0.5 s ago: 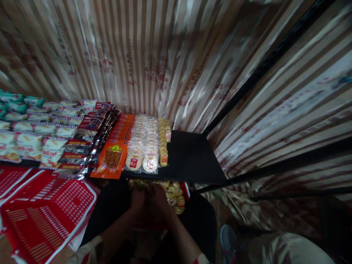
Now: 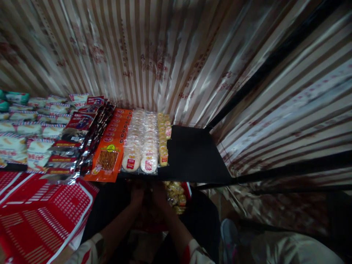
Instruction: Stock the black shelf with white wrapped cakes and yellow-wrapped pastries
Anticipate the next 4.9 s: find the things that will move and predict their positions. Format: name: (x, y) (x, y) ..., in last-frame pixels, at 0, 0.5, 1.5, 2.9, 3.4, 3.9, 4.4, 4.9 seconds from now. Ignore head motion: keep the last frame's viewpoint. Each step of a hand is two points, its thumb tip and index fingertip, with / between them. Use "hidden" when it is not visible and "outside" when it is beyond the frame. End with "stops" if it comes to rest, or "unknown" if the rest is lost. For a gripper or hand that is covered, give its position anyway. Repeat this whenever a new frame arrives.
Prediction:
yellow-wrapped pastry: hidden hidden (166, 183) hidden hidden (169, 136) stops
left hand: (144, 185)/(145, 184) (144, 186)/(145, 186) (160, 190)/(157, 179) unknown

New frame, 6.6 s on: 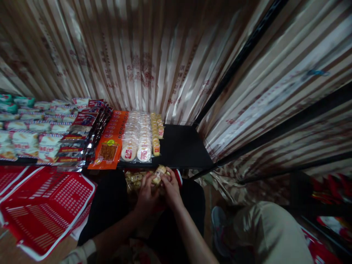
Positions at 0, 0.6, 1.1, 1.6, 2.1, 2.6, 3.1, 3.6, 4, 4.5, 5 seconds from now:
yellow-wrapped pastry: (159, 175) (163, 166) (167, 160) (169, 139) (163, 136) stops
yellow-wrapped pastry: hidden hidden hidden hidden hidden hidden hidden hidden (162, 181) (163, 174) (174, 160)
left hand: (159, 187)/(157, 178) (158, 167)/(158, 169) (164, 161)/(165, 161) (173, 151)/(171, 143) (170, 145)/(167, 141) (172, 145)/(166, 141) (171, 176)/(173, 168) (155, 199)/(158, 191) (156, 188)/(156, 177) (161, 177)/(161, 175) (167, 170)/(167, 162)
right hand: (162, 174)/(166, 167) (167, 167)/(167, 164) (171, 166)/(167, 157) (168, 143)/(169, 141) (164, 141)/(165, 137) (165, 142)/(164, 137) (170, 169)/(168, 162) (162, 190)/(161, 182) (166, 181)/(165, 179) (168, 173)/(167, 172) (175, 161)/(174, 158)

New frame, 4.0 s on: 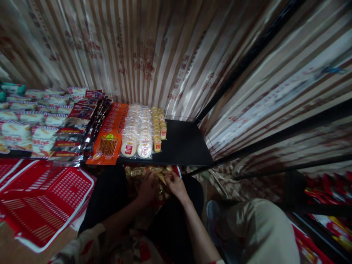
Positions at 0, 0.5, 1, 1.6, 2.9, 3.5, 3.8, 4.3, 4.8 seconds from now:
yellow-wrapped pastry: (162, 177) (164, 171) (175, 157) (166, 137) (164, 134) stops
left hand: (156, 184)/(156, 173) (162, 174)/(162, 171) (169, 167)/(168, 159) (173, 150)/(168, 142) (170, 145)/(166, 138) (169, 149)/(165, 142) (171, 169)/(171, 159) (148, 177)/(149, 170) (149, 175)/(151, 170)
right hand: (166, 178)/(165, 175) (170, 170)/(167, 169) (177, 159)/(176, 155) (167, 139)/(167, 135) (165, 140)/(165, 133) (165, 141)/(168, 133) (171, 155)/(173, 149) (154, 172)/(152, 167) unknown

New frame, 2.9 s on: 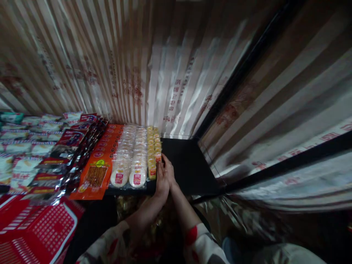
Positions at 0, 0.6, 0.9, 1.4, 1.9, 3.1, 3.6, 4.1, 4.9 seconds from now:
yellow-wrapped pastry: hidden hidden hidden hidden hidden (166, 183) (160, 162) stops
left hand: (166, 171)/(161, 162) (165, 175)/(161, 166) (165, 205)/(165, 189) (141, 211)/(144, 201) (143, 209)/(145, 201) (161, 198)/(164, 184) (164, 180)/(163, 169) stops
right hand: (160, 163)/(161, 155) (160, 165)/(163, 155) (166, 184)/(168, 175) (149, 204)/(146, 197) unknown

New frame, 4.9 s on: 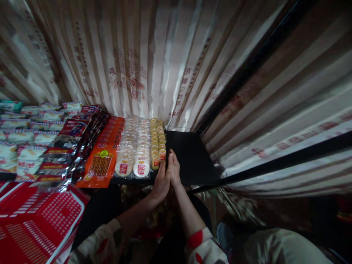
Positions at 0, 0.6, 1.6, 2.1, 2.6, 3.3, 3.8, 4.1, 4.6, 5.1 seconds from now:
yellow-wrapped pastry: hidden hidden hidden hidden (152, 202) (163, 197) (159, 196) (158, 193) (164, 189) (167, 161)
left hand: (169, 169)/(166, 161) (167, 166)/(165, 160) (146, 214)/(151, 206) (138, 220)/(143, 218) (141, 210)/(143, 199) (160, 201)/(153, 191) (158, 200)/(155, 188) (155, 197)/(150, 183) (164, 200)/(161, 192) (160, 184)/(164, 174)
right hand: (171, 155)/(170, 150) (170, 140)/(165, 137) (156, 203)/(152, 199) (152, 217)/(147, 206) (154, 206)/(154, 202) (164, 206)/(165, 198) (166, 211)/(164, 201) (168, 201)/(169, 192) (169, 196)/(171, 187) (170, 164)/(170, 158)

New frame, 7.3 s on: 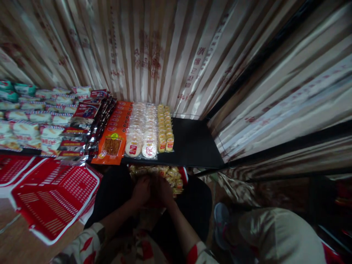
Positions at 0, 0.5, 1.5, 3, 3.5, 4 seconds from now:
yellow-wrapped pastry: hidden hidden (173, 169) hidden hidden (175, 112)
left hand: (147, 187)/(152, 181) (150, 183)/(154, 175) (166, 175)/(167, 173) unknown
right hand: (158, 182)/(156, 176) (162, 179)/(160, 174) (171, 176)/(171, 170) unknown

